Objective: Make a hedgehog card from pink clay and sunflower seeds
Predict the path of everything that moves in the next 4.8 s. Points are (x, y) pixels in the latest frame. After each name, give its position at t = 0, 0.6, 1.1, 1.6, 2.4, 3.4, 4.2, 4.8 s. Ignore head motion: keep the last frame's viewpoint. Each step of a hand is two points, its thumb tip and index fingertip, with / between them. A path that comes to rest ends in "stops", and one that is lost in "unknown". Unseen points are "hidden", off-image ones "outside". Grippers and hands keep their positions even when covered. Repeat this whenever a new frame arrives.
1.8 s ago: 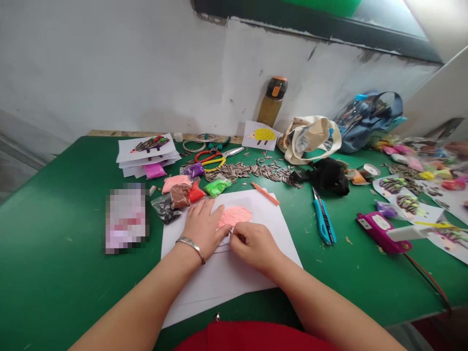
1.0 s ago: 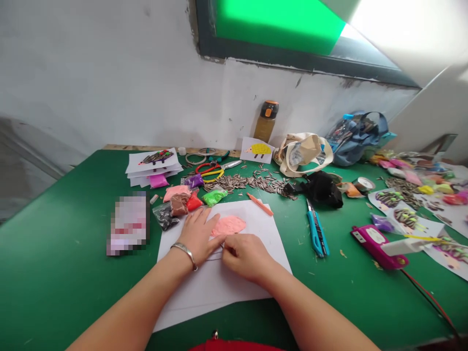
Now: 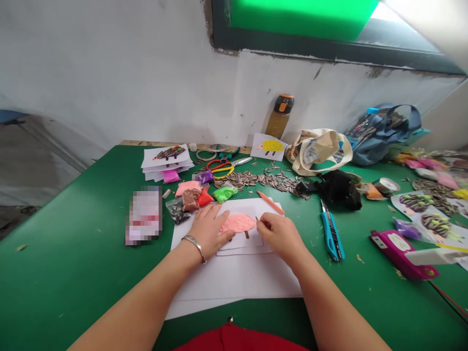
right hand: (261, 223)/(264, 234) (265, 226)/(269, 235) (256, 227)/(250, 230) (255, 243)/(234, 238) (245, 249)/(229, 244) (246, 244)/(231, 238) (246, 247)/(230, 243) (241, 246)/(226, 241)

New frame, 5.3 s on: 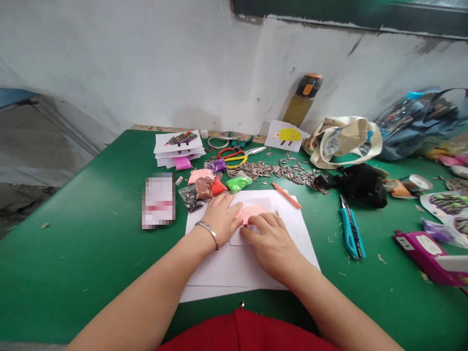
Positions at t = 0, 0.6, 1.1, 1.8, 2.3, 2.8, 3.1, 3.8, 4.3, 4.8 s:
right hand: (255, 236)/(242, 231) (260, 235)/(248, 231) (258, 235)/(249, 232) (256, 239)/(240, 234) (254, 237)/(242, 231) (255, 237)/(242, 229) (257, 236)/(242, 229) (255, 242)/(242, 236) (262, 250)/(245, 239) (259, 246)/(245, 239)

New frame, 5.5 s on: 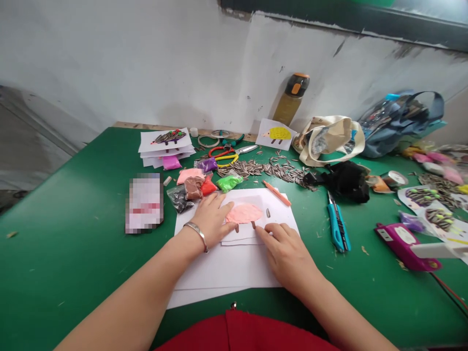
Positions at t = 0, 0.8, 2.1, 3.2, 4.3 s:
single sunflower seed: (268, 213) hidden (246, 229) (241, 231) (241, 232)
right hand: (272, 244)/(256, 228) (271, 213)/(270, 221) (252, 231)/(250, 237) (247, 231)/(249, 241) (248, 233)/(250, 241)

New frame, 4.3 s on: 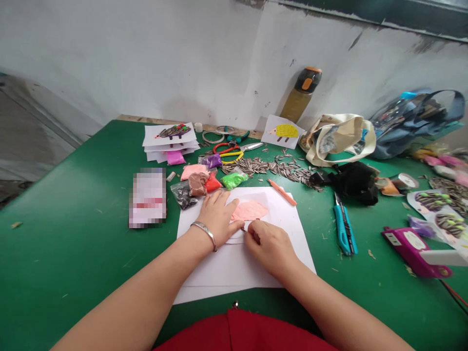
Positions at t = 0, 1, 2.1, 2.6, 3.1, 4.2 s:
single sunflower seed: (245, 230) (260, 215) (273, 221) stops
right hand: (252, 231)/(254, 240) (264, 220)/(262, 225) (276, 210)/(274, 212) (268, 203)/(254, 199) (269, 203)/(261, 209) (268, 202)/(267, 210)

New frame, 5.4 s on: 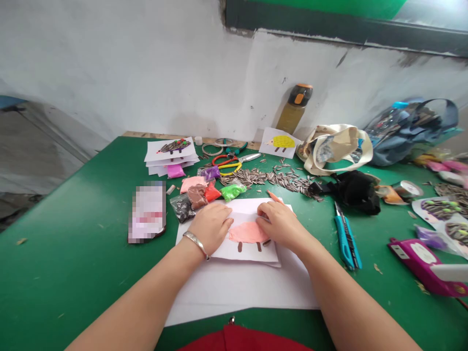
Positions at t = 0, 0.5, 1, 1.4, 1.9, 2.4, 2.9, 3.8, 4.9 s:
blank white card: (263, 262) (265, 262) (262, 267) (260, 270) (257, 280) (269, 262) stops
left hand: (232, 218)/(233, 215) (228, 213)/(231, 206) (227, 214)/(230, 209) (226, 212)/(229, 209) (227, 214)/(228, 210) (226, 217)/(224, 197) (224, 217)/(227, 220) (224, 213)/(226, 220) (224, 212)/(225, 220)
right hand: (263, 218)/(261, 220) (266, 216)/(262, 216) (261, 221)/(259, 225) (267, 218)/(263, 225) (274, 226)/(267, 228) (268, 208)/(260, 210) (264, 206)/(255, 208) (244, 195)/(244, 193) (225, 183)/(222, 187)

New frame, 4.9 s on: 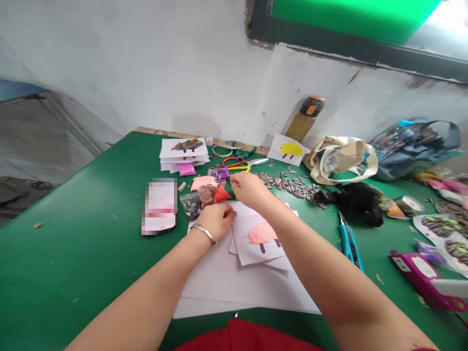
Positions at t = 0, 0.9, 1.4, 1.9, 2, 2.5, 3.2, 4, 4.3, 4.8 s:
bag of red clay: (222, 194) (226, 189) (236, 208) (242, 212) (242, 211) (240, 209) (243, 209) stops
left hand: (234, 212)/(234, 220) (234, 212)/(233, 222) (250, 207)/(245, 209) (253, 215)/(249, 217) (251, 211)/(248, 211) (247, 207)/(244, 208) (246, 209)/(247, 206) (249, 210)/(246, 205) (249, 208)/(246, 204) (252, 213)/(251, 205)
right hand: (237, 184)/(233, 187) (233, 184)/(231, 186) (246, 203)/(242, 200) (258, 212)/(256, 218) (258, 212)/(258, 220) (265, 206)/(260, 203) (264, 206)/(263, 211) (266, 209)/(265, 216) (265, 210)/(256, 211) (260, 214)/(250, 211)

